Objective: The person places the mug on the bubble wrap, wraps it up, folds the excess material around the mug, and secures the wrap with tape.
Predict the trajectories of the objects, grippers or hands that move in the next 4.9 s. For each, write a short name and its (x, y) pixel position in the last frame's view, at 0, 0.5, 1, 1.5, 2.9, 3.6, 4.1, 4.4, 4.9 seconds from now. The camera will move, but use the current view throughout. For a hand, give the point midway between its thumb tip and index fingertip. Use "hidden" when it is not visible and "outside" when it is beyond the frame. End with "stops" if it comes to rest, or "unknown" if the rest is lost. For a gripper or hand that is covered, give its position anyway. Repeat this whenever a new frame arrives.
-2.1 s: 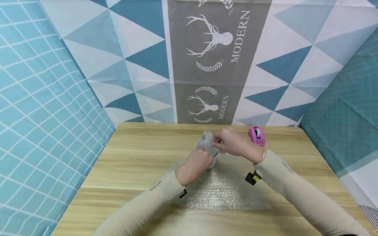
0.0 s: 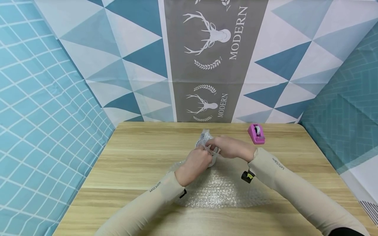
right hand: (212, 150) (211, 152) (213, 154) (213, 154) (212, 155) (213, 155) (213, 154) (217, 149) (230, 157)

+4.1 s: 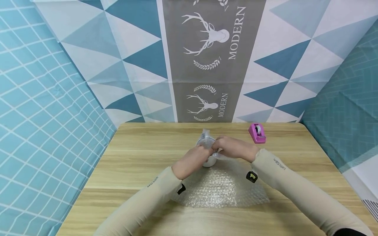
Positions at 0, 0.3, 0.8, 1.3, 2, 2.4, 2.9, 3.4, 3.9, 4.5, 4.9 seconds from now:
clear bubble wrap sheet: (220, 181) (221, 181) (221, 180) (221, 180) (221, 181) (221, 181) (221, 180) (220, 179) (218, 178) (217, 177) (214, 176)
right hand: (213, 154) (217, 149) (230, 157) (243, 178) (254, 186) (256, 182) (254, 185) (250, 185) (245, 178) (245, 176) (241, 167)

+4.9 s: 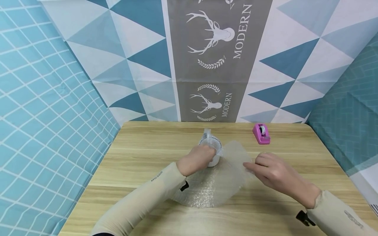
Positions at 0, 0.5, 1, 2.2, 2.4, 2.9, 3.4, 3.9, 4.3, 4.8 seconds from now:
clear bubble wrap sheet: (217, 176) (210, 176) (205, 175) (205, 174) (204, 174) (202, 174) (199, 173) stops
left hand: (208, 160) (207, 160) (206, 159) (209, 161) (208, 160) (206, 158) (199, 158) (198, 142) (200, 147) (198, 151)
right hand: (245, 168) (233, 158) (223, 154) (220, 160) (220, 158) (217, 156) (216, 153) (212, 152) (210, 152) (212, 156)

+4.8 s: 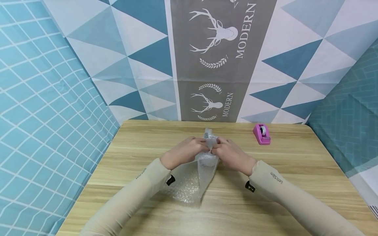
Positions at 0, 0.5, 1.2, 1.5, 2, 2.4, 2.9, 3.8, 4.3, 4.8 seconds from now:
clear bubble wrap sheet: (199, 172) (205, 174) (215, 177) stops
left hand: (199, 151) (205, 155) (209, 163) stops
right hand: (213, 156) (214, 155) (212, 155) (213, 154) (213, 155) (212, 156) (215, 155) (233, 177) (235, 202) (221, 218)

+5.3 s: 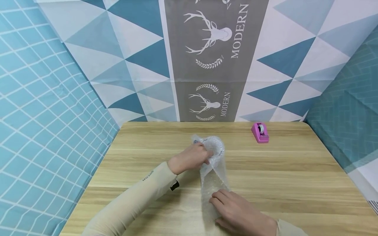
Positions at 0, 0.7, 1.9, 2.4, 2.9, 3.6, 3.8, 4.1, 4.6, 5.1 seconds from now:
clear bubble wrap sheet: (214, 174) (213, 170) (214, 159) (213, 155) (212, 155) (209, 155) (208, 154) (210, 153) (208, 153) (208, 150)
left hand: (205, 163) (204, 163) (202, 159) (202, 162) (203, 161) (208, 159) (208, 160) (210, 158) (198, 148) (206, 167)
right hand: (210, 213) (218, 202) (224, 153) (214, 144) (214, 145) (211, 151) (209, 157) (210, 161) stops

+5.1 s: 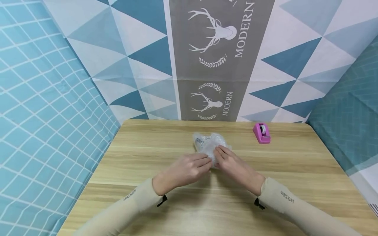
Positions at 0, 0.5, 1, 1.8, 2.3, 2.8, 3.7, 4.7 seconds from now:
left hand: (208, 166) (208, 163) (209, 158) (209, 154) (208, 152) (217, 154) (205, 155) (204, 165)
right hand: (212, 159) (212, 158) (212, 159) (213, 159) (211, 161) (210, 159) (213, 154) (263, 139)

